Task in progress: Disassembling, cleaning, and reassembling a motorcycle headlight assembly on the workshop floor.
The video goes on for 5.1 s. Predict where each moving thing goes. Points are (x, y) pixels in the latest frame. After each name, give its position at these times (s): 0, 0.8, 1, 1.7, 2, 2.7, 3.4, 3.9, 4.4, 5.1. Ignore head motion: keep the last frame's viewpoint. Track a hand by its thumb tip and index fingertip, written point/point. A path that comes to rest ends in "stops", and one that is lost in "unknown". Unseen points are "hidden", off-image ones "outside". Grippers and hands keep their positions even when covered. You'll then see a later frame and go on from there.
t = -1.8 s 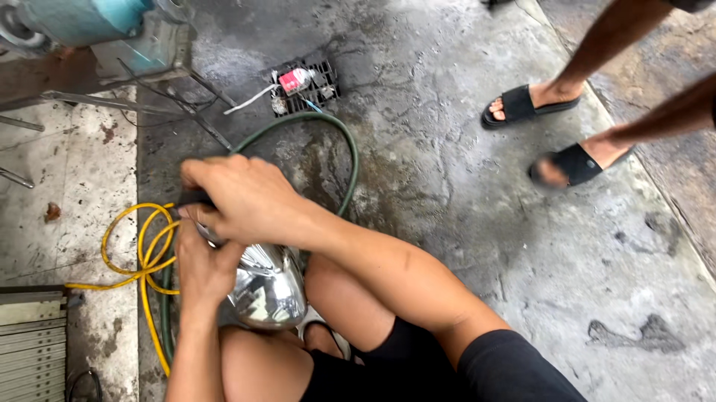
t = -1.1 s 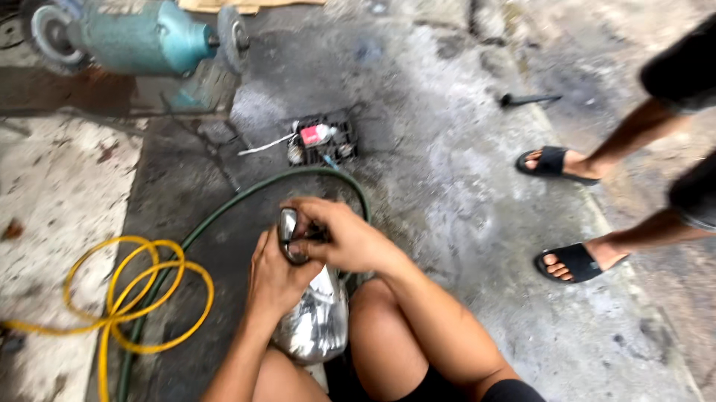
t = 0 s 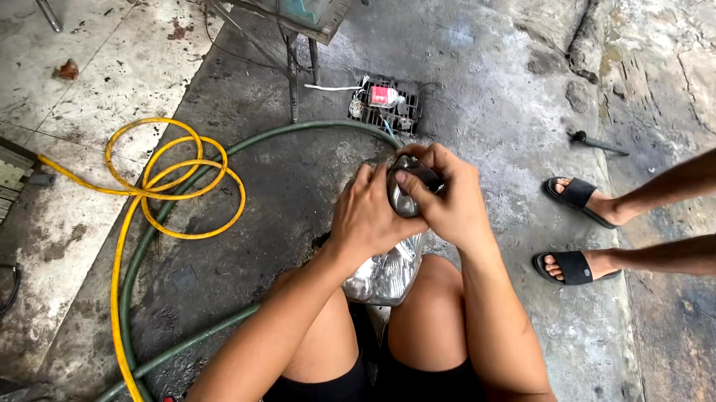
clear motorcycle headlight: (387, 255) (385, 260) (378, 258) (374, 254) (373, 253) (375, 254) (374, 253) (380, 252) (381, 247) (341, 243)
small dark sandpaper piece: (423, 179) (424, 176) (424, 191) (408, 168) (407, 171) (410, 180) (412, 190) (419, 180) (408, 159) (369, 142)
left hand: (433, 217)/(390, 177) (435, 224)/(395, 179) (414, 217)/(383, 177) (414, 215)/(374, 182) (407, 214)/(371, 184) (400, 209)/(369, 182) (405, 214)/(368, 183) (408, 211)/(372, 182) (424, 207)/(381, 176) (380, 201)/(337, 162)
right hand: (394, 175)/(413, 175) (398, 177)/(420, 177) (395, 194)/(414, 183) (384, 175)/(397, 169) (386, 175)/(397, 164) (382, 182)/(398, 173) (386, 190)/(403, 182) (393, 180)/(405, 174) (387, 161)/(406, 161) (352, 145)/(375, 144)

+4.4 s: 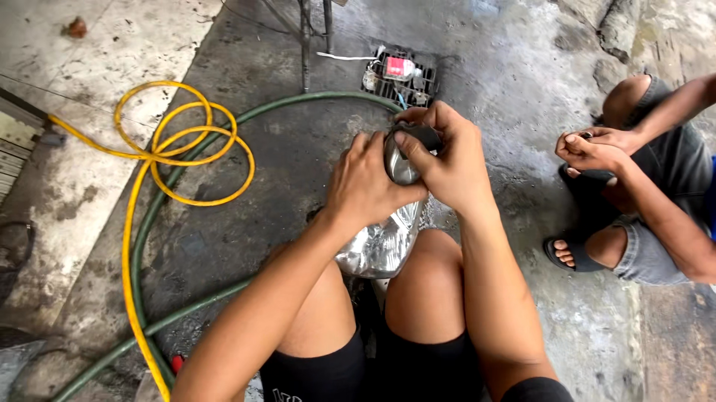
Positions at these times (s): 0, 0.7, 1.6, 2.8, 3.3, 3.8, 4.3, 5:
clear motorcycle headlight: (386, 227) (346, 220) (263, 287) (248, 248) (241, 253) (238, 255) (239, 260) (237, 262)
small dark sandpaper piece: (418, 135) (378, 117) (311, 255) (297, 231) (276, 226) hidden hidden hidden
left hand: (432, 187)/(389, 153) (388, 179)/(345, 137) (294, 242)/(273, 244) (270, 257)/(247, 232) (276, 257)/(253, 232) (278, 254)/(254, 228) stops
right hand: (397, 137)/(417, 137) (361, 119)/(385, 119) (302, 254)/(305, 258) (295, 229)/(289, 222) (282, 243)/(270, 230) (275, 222)/(270, 213) (284, 241)/(279, 228) (282, 230)/(276, 218)

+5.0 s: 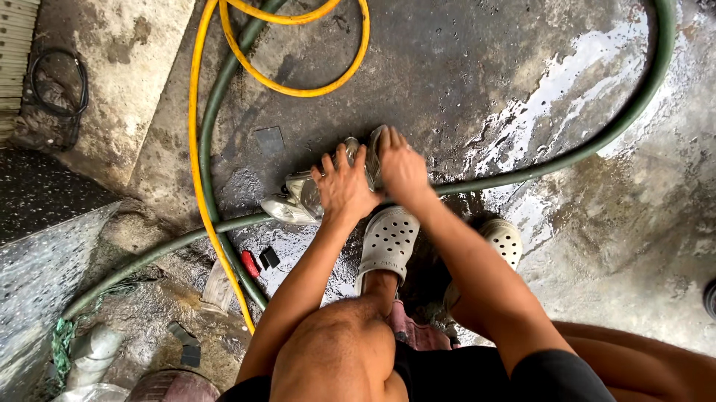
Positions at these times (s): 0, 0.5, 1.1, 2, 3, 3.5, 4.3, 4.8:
clear motorcycle headlight: (330, 184) (328, 183) (329, 184) (327, 182) (326, 184) (330, 181) (333, 183) (348, 161)
small dark sandpaper piece: hidden hidden hidden hidden hidden (405, 156) (412, 168) (319, 142)
left hand: (383, 196)/(361, 149) (387, 194)/(360, 149) (386, 196)/(359, 153) (386, 193)/(363, 147) (382, 189)/(363, 148) (383, 192)/(360, 147) (381, 195)/(359, 147) (366, 197)/(355, 136)
right hand: (392, 158)/(387, 134) (396, 161)/(393, 140) (393, 150)/(388, 128) (399, 147)/(390, 127) (379, 148)/(380, 129) (411, 152)/(406, 142) (407, 166)/(406, 157) (284, 147)/(267, 129)

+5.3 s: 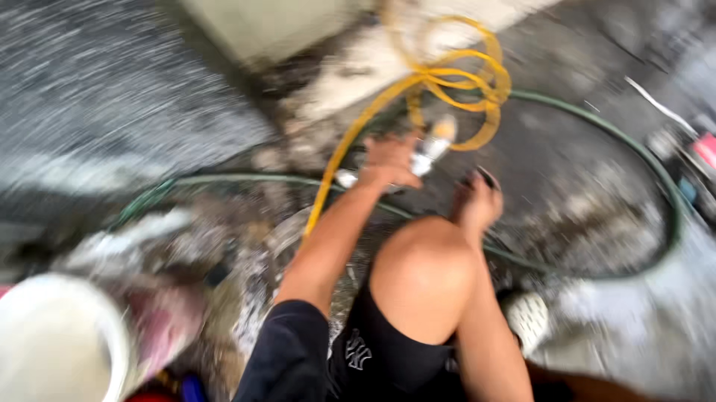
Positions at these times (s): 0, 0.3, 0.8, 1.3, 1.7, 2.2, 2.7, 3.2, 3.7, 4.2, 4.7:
clear motorcycle headlight: (405, 159) (330, 179) (70, 317) (254, 269) (246, 281) stops
small dark sandpaper piece: (483, 179) (398, 192) (291, 229) (341, 251) (330, 250) (319, 254) (228, 263) (240, 243) (251, 225) (302, 251) (305, 229)
wet white rag: hidden (106, 353) (106, 353) (106, 353) (106, 353) (104, 339) (102, 324) (283, 233) (266, 272) (255, 293) (223, 302)
left hand: (421, 189)/(421, 133) (357, 216)/(334, 151) (127, 350)/(15, 308) (285, 279)/(250, 250) (194, 311)/(171, 293) (179, 321)/(159, 320) (93, 314)/(91, 297) (227, 212)/(251, 226) (257, 265)/(238, 255) (243, 289)/(226, 286) (208, 318)/(183, 310)
right hand: (478, 173)/(479, 176) (393, 174)/(394, 182) (269, 215)/(287, 215) (330, 248)/(340, 251) (319, 252)/(325, 253) (307, 259)/(312, 259) (219, 254)/(213, 261) (246, 207)/(244, 220) (234, 221)/(247, 234) (294, 253)/(295, 244) (304, 232)/(295, 226)

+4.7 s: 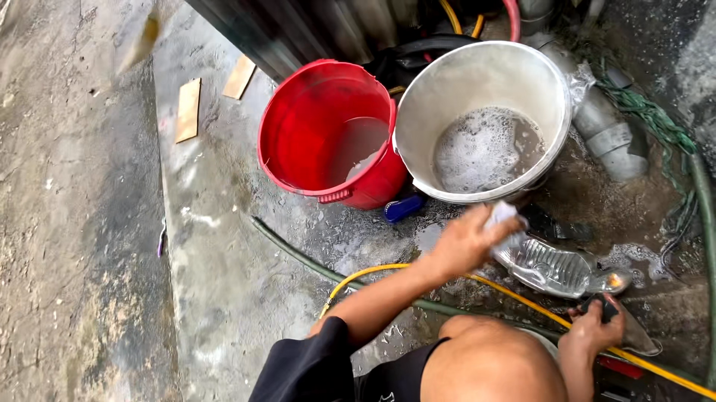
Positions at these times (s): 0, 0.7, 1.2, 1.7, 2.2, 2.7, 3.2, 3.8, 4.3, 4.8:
clear motorcycle headlight: (554, 268) (554, 268) (550, 276) (522, 275) (511, 282) (508, 283) (557, 304) (564, 293) (566, 305) (557, 294)
small dark sandpaper piece: (600, 307) (604, 309) (595, 332) (584, 325) (571, 343) (562, 349) outside (593, 363) (592, 376) (597, 368)
wet white rag: (503, 221) (474, 169) (474, 169) hidden hidden hidden hidden hidden hidden hidden
left hand: (500, 235)/(519, 222) (565, 222)/(566, 222) (535, 307)/(577, 265) (528, 332)/(556, 290) (537, 324)/(578, 319) (537, 319)/(560, 324) (567, 356)/(600, 364) (584, 327)/(597, 329) (543, 339)/(594, 327) (543, 329)/(584, 325)
right hand: (594, 304)/(605, 295) (596, 303)/(607, 294) (596, 323)/(609, 325) (582, 329)/(593, 316) (569, 352)/(576, 338) (566, 346)/(565, 340) (598, 401)/(595, 397) (567, 369)/(612, 357) (589, 369)/(593, 368) (611, 371)/(607, 368)

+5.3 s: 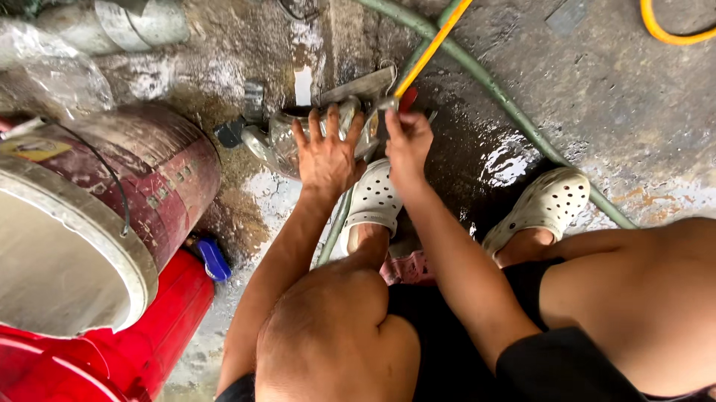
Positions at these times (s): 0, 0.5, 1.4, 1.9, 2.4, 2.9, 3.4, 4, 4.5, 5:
clear motorcycle headlight: (311, 138) (318, 139) (317, 139) (318, 138) (320, 139) (319, 140) (313, 138) (318, 131) (311, 135) outside
small dark sandpaper piece: (388, 107) (404, 104) (392, 106) (404, 93) (407, 91) (396, 103) (387, 106) (400, 106) (427, 131) outside
left hand: (361, 164)/(358, 120) (357, 159)/(362, 123) (366, 164)/(362, 121) (365, 163)/(363, 119) (365, 165)/(363, 120) (366, 165)/(362, 121) (363, 162)/(361, 118) (364, 163)/(361, 115) (337, 158)/(323, 103) outside
right hand: (388, 108)/(398, 119) (394, 95)/(402, 103) (394, 99)/(400, 108) (394, 83)/(401, 89) (400, 81)/(403, 90) (391, 93)/(394, 103) (389, 94)/(394, 103) (387, 96)/(390, 104) (421, 122)/(425, 125) outside

